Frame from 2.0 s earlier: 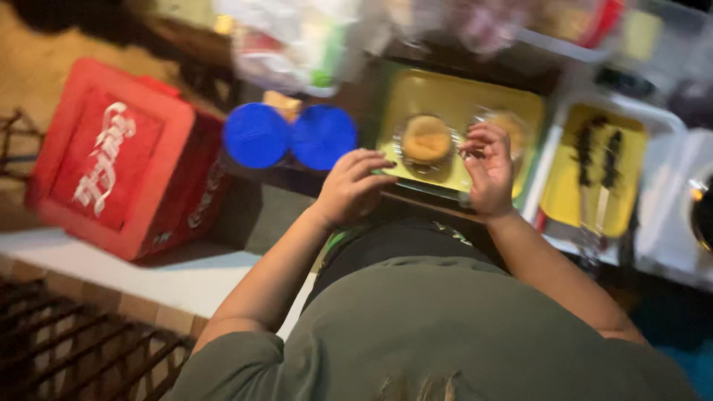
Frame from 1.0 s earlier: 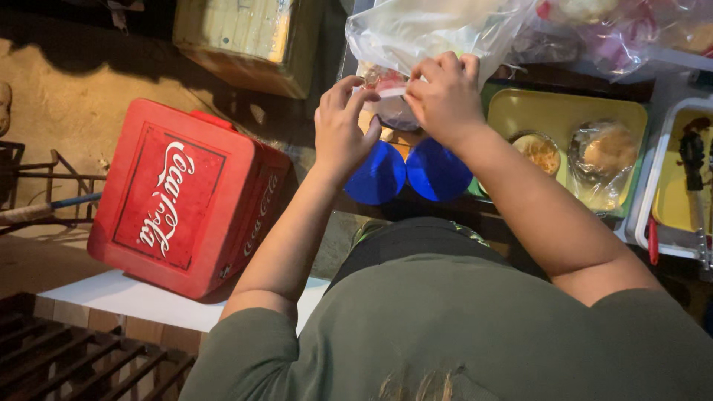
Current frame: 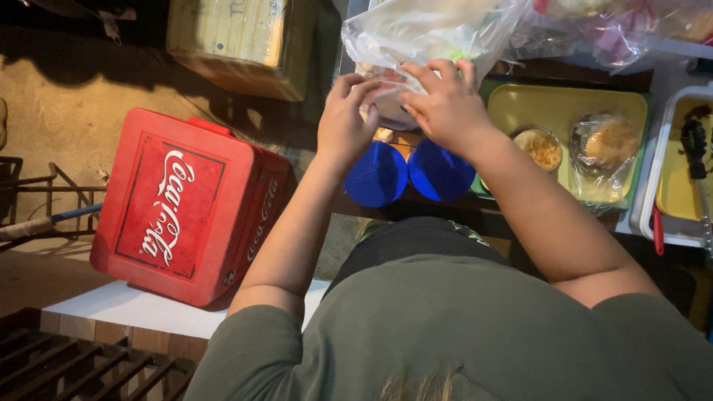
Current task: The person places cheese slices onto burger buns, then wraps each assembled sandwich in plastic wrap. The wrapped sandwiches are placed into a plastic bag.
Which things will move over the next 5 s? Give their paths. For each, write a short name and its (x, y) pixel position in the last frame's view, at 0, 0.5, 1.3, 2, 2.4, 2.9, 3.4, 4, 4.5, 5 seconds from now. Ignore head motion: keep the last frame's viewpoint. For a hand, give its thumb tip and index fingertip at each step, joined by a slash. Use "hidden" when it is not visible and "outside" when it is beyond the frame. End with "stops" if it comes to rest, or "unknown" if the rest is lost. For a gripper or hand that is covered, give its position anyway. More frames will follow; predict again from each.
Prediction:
clear plastic wrap: hidden (433, 81) (477, 88) (514, 166) (562, 201) (566, 206) (552, 196) (561, 176) (566, 184) (563, 134)
left hand: (374, 109)/(377, 83) (415, 110)/(419, 76) (428, 38)/(434, 38) (506, 205)/(490, 166) (506, 210)/(503, 207) (526, 225)/(527, 203) (519, 220)/(539, 197) (522, 188)/(555, 165) (525, 176)/(543, 174) (515, 142)/(535, 121)
right hand: (408, 111)/(407, 105) (443, 85)/(451, 82) (566, 121)/(560, 104) (559, 191)/(564, 203) (608, 212)/(615, 211) (597, 220)/(601, 219) (577, 217)/(561, 186) (579, 199)/(567, 165) (588, 196)/(589, 183) (578, 183)/(577, 172)

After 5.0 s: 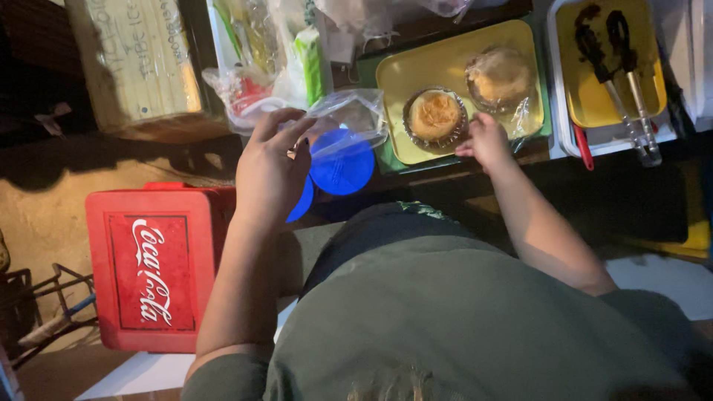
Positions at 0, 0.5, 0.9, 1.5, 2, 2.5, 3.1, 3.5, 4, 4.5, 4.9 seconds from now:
burger in a foil cup: (435, 118) (430, 122) (428, 121) (428, 125) (462, 141) (458, 144) (456, 132) (461, 121) (455, 120) (424, 122) (415, 125)
clear plastic wrap: (348, 120) (344, 116) (346, 119) (362, 119) (431, 96) (451, 113) (445, 116) (449, 115) (448, 116) (415, 120) (409, 122)
left hand: (307, 146)/(313, 120) (309, 142)/(315, 116) (311, 143)/(318, 117) (334, 139)/(341, 113) (403, 123)/(418, 92) (407, 141)/(437, 111) (415, 161)/(449, 138) (425, 148)/(423, 129) (430, 155)/(422, 143) (435, 166)/(426, 149) (427, 152)/(422, 140)
right hand: (473, 127)/(472, 116) (461, 126)/(460, 123) (457, 115)/(465, 107) (448, 122)/(457, 101) (492, 148)/(480, 98) (476, 142)/(456, 114) (477, 138)/(467, 114) (478, 132)/(469, 113) (475, 128)/(469, 114) (441, 133)/(447, 119) (449, 147)/(443, 130)

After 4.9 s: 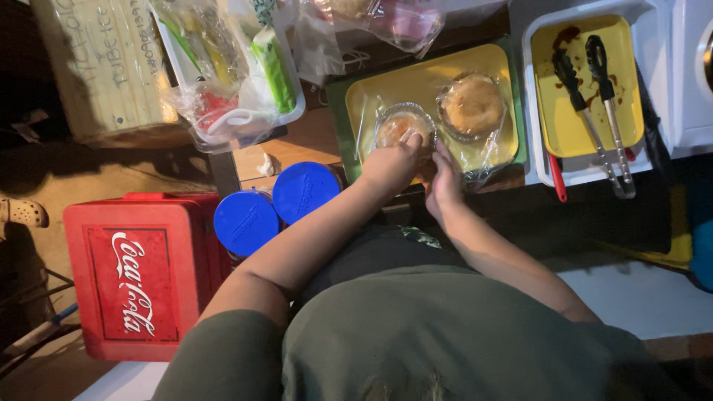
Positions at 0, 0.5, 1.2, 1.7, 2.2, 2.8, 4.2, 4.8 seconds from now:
burger in a foil cup: (403, 130) (401, 127) (376, 120) (376, 126) (377, 120) (376, 120) (381, 124) (381, 124)
clear plastic wrap: (398, 127) (398, 124) (383, 129) (382, 137) (380, 135) (380, 135) (391, 150) (392, 142)
left hand: (415, 158)/(411, 145) (416, 160)/(411, 156) (434, 181)/(425, 172) (377, 147)/(354, 120) (379, 140)/(357, 114) (366, 138)/(337, 108) (379, 196)/(382, 177) (387, 197)/(381, 194)
right hand: (437, 153)/(432, 135) (436, 161)/(430, 146) (447, 140)/(415, 142) (416, 125)/(416, 105) (405, 122)/(400, 111) (407, 151)/(412, 132) (431, 190)/(425, 185) (412, 182)/(399, 167)

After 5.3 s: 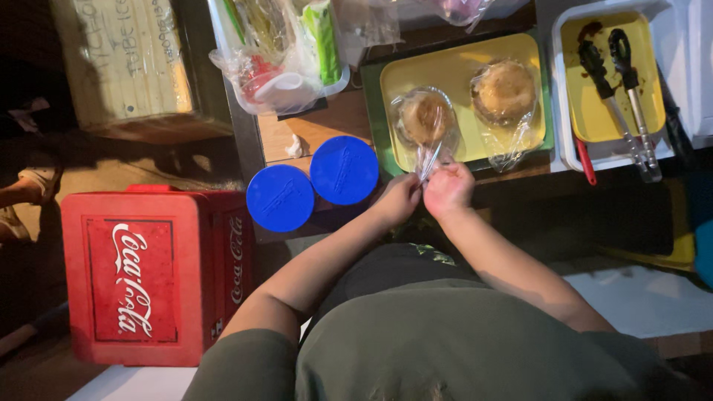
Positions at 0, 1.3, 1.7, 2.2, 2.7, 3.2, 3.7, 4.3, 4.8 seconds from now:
burger in a foil cup: (424, 118) (424, 118) (424, 118) (424, 118) (443, 115) (435, 128) (449, 105) (442, 88) (467, 101)
clear plastic wrap: (427, 134) (421, 133) (427, 132) (439, 131) (463, 135) (452, 139) (470, 108) (499, 71) (487, 89)
left hand: (419, 190)/(417, 188) (412, 198)/(412, 184) (419, 197)/(416, 187) (424, 201)/(425, 193) (447, 105)/(432, 68) (443, 116)/(430, 117) (428, 89)/(440, 93) (420, 95)/(411, 70) (450, 114)/(426, 79)
right hand: (450, 165)/(439, 147) (466, 178)/(468, 167) (462, 159)/(472, 139) (473, 161)/(470, 147) (495, 172)/(499, 154) (469, 151)/(464, 127) (510, 102)/(492, 78) outside (513, 90)/(489, 44)

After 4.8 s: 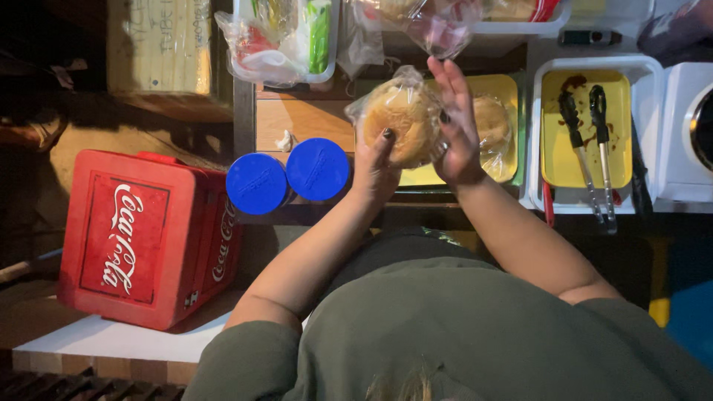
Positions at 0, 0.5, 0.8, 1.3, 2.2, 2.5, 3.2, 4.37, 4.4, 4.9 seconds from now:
burger in a foil cup: (399, 124) (400, 118) (398, 106) stops
plastic-wrapped burger in a foil cup: (489, 121) (489, 121) (489, 121) (489, 121) (489, 121) (473, 125) (482, 112) (467, 118) (466, 115) (461, 127)
left hand: (391, 133)/(384, 97) (395, 114)/(381, 97) (395, 97)/(377, 89) (432, 129)/(423, 100) (459, 199)/(465, 193) (484, 108)/(477, 71) (475, 90)/(479, 87) (465, 113)/(452, 105) (463, 112)/(450, 105) (465, 126)/(433, 106)
right hand: (448, 123)/(437, 76) (455, 120)/(413, 110) (424, 177)/(410, 171) (498, 164)/(518, 135) (505, 191)/(510, 183) (473, 160)/(516, 135) (540, 165)/(543, 120) (502, 149)/(467, 144) (492, 153)/(457, 152) (516, 92)/(517, 65)

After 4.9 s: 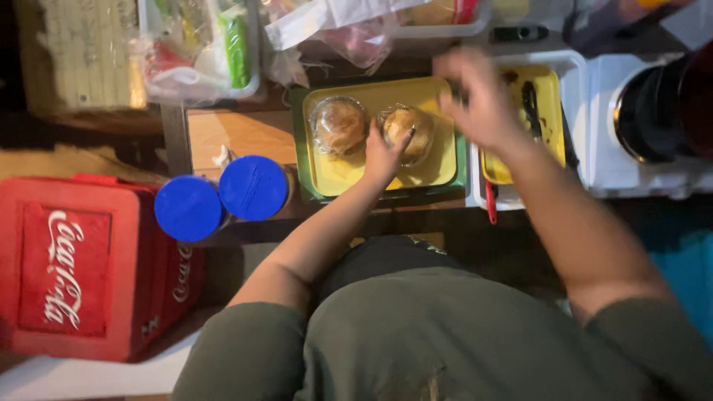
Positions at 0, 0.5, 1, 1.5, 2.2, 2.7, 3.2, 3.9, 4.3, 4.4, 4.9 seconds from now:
plastic-wrapped burger in a foil cup: (405, 135) (393, 146) stops
white plastic bag: hidden hidden (305, 209) (226, 197) (221, 224) (257, 211) (249, 191) (245, 217) (220, 225) (217, 224) (205, 223)
left hand: (408, 135)/(377, 115) (341, 197)/(325, 161) (250, 200)/(252, 193) (180, 231)/(151, 198) (191, 218)/(169, 182) (151, 256)/(151, 237) (170, 234)/(176, 212) (145, 271)/(164, 226) (152, 245)/(149, 216) (151, 243)/(146, 214) (140, 247)/(136, 216)
right hand: (442, 102)/(439, 77) outside (300, 105)/(290, 86) (259, 198)/(252, 194) (216, 202)/(209, 190) (344, 168)/(344, 149) (325, 190)/(324, 173) (335, 201)/(324, 178) (412, 147)/(432, 139) (402, 150)/(420, 142) (396, 151)/(402, 135)

